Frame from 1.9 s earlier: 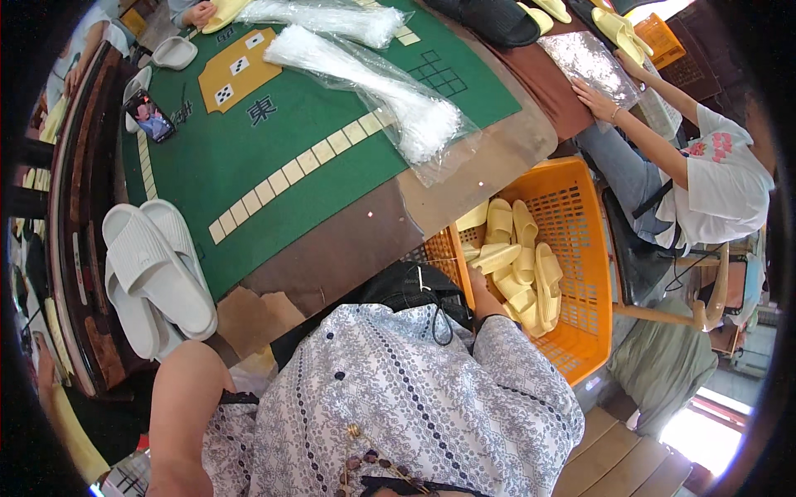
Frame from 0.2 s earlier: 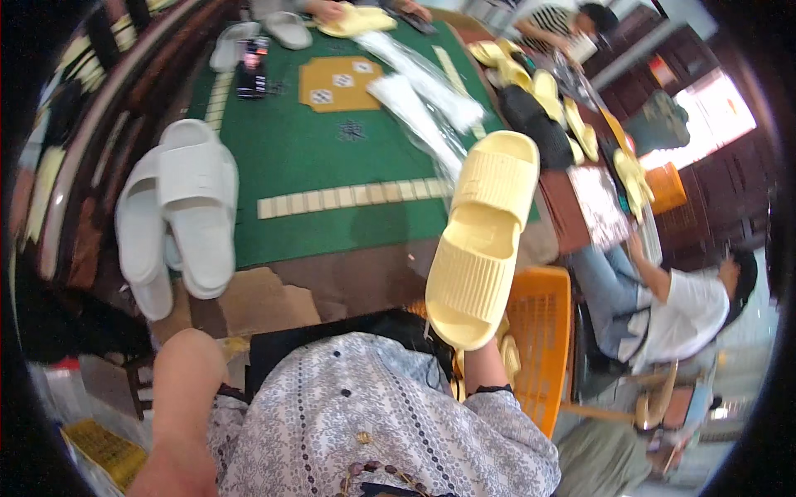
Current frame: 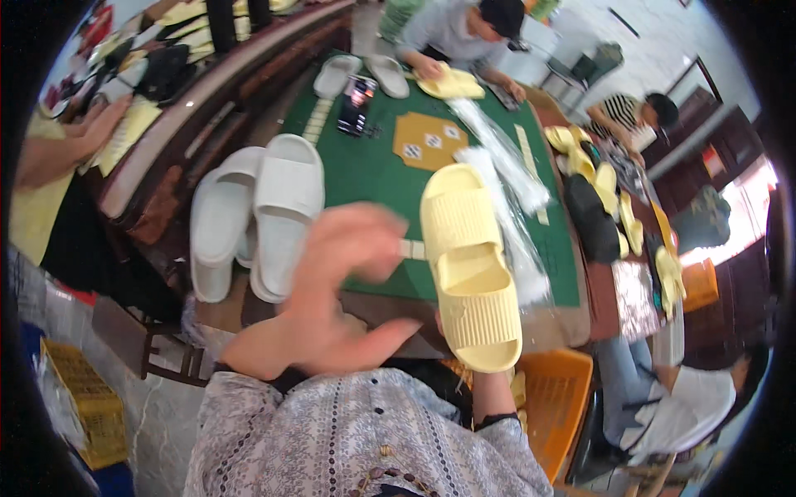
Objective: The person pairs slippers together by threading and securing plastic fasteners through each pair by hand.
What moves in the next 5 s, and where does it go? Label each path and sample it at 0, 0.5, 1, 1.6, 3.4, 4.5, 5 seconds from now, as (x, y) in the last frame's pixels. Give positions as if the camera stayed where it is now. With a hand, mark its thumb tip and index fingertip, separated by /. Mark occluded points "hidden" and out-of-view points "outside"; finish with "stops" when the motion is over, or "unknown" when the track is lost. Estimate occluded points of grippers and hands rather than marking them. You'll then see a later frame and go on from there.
yellow slipper: (464, 236) (413, 222) (396, 228) (396, 251) (385, 266) stops
yellow slipper: (476, 296) (446, 260) (434, 255) (468, 301) (433, 262) stops
thin white plastic fastener: hidden hidden hidden hidden (522, 305) (538, 315) hidden
left hand: (400, 332)/(382, 250) (409, 234)/(385, 187) (401, 238)/(374, 205) (393, 239)/(388, 208) (393, 249)/(391, 218) stops
right hand: (503, 296)/(471, 282) (478, 275)/(467, 265) (419, 259)/(449, 244) (501, 295)/(500, 278) (523, 309)/(525, 308) (541, 320)/(541, 318) (645, 436)/(642, 429)

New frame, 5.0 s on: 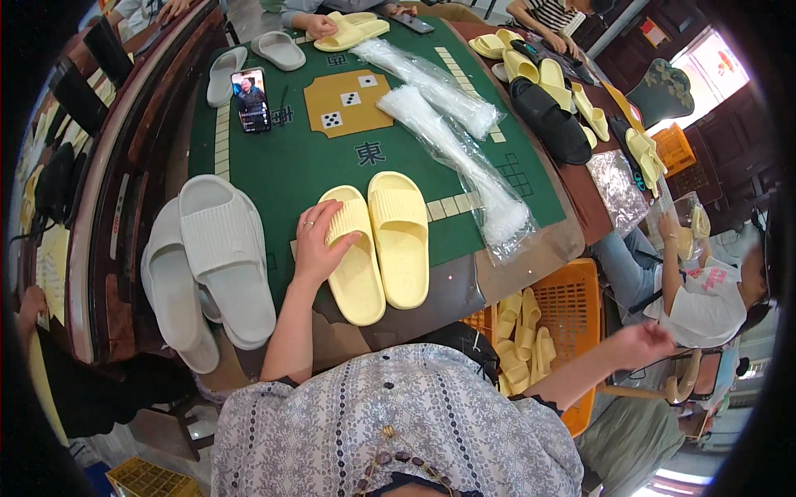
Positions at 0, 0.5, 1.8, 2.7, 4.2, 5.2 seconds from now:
yellow slipper: (352, 257) (352, 259) (351, 259) (360, 271) (357, 281) (357, 281)
thin white plastic fastener: hidden hidden (382, 271) (379, 238) hidden hidden
left hand: (355, 236)/(339, 206) (363, 245)/(357, 225) (339, 217)/(329, 203) (341, 219)/(336, 206) (390, 199)/(390, 204) (385, 201)/(385, 201)
right hand: (670, 343)/(665, 337) (453, 256)/(467, 237) (395, 277)/(403, 282) (441, 271)/(437, 267) (400, 229)/(397, 240) (397, 247)/(396, 251)

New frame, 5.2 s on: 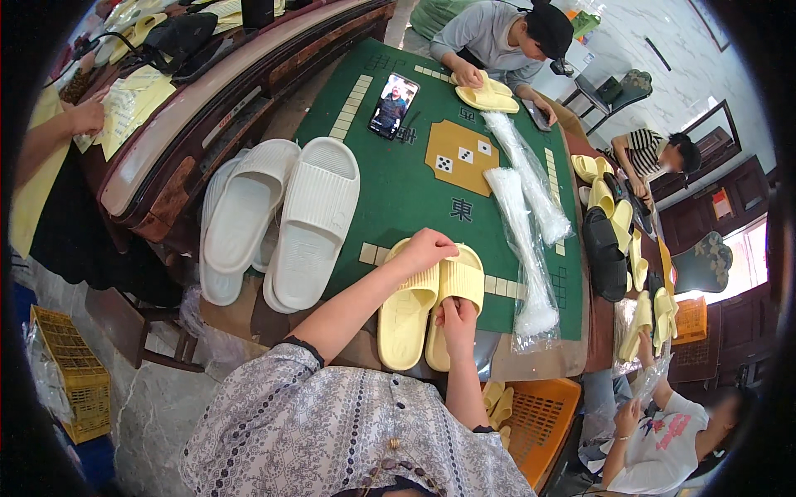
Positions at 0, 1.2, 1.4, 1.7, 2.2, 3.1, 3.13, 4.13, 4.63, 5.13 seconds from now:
left hand: (455, 253)/(454, 254) (440, 222)/(447, 220) (436, 221)/(444, 224) (440, 224)/(446, 225) (441, 229)/(445, 225) (443, 231)/(448, 227) (442, 231)/(448, 227) (443, 233)/(443, 231) (441, 231)/(440, 229) (440, 238)/(440, 236)
right hand: (446, 296)/(443, 299) (450, 238)/(454, 237) (449, 239)/(451, 238) (449, 239)/(450, 234) (449, 240)/(451, 236) (451, 240)/(451, 236) (450, 239)/(451, 235) (451, 239)/(452, 236) (448, 240)/(447, 240) (447, 239)/(446, 241)

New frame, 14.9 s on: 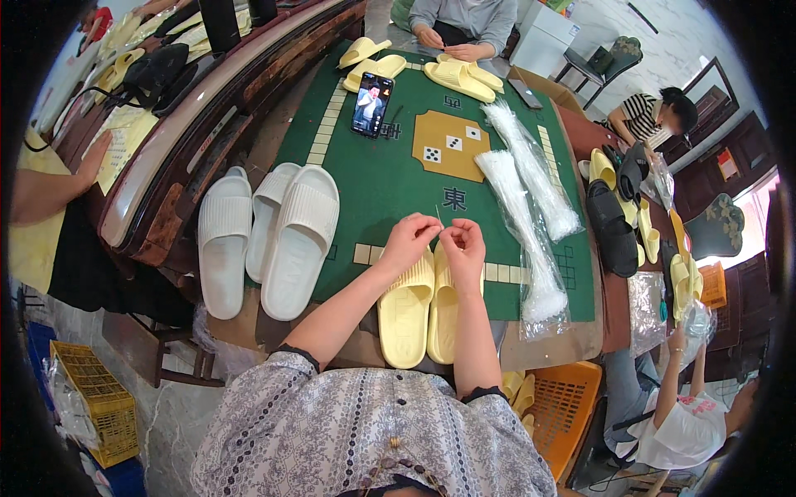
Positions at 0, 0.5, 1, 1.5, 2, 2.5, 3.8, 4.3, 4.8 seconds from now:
yellow slipper: (405, 303) (405, 303) (406, 297) (339, 248) (224, 222) (234, 228) stops
yellow slipper: (444, 303) (444, 303) (448, 299) (394, 291) (280, 230) (287, 232) stops
thin white plastic fastener: (440, 221) (446, 219) (455, 215) hidden hidden hidden hidden hidden hidden
nested pair of yellow slippers: hidden hidden hidden hidden hidden hidden (515, 444) (479, 304) (445, 284)
left hand: (435, 226)/(436, 224) (430, 225)/(429, 219) (450, 303)/(440, 264) (366, 270)/(374, 251) (257, 219)/(248, 189) (250, 234)/(225, 206) (411, 299)/(418, 295) (456, 311)/(455, 259) (436, 273)/(424, 235)
right hand: (444, 233)/(454, 222) (455, 230)/(465, 220) (471, 227)/(482, 219) (471, 262)/(473, 256) (451, 291)/(454, 287) (518, 377)/(520, 379) (532, 440)/(525, 442) (493, 367)/(504, 348) (451, 300)/(474, 279)

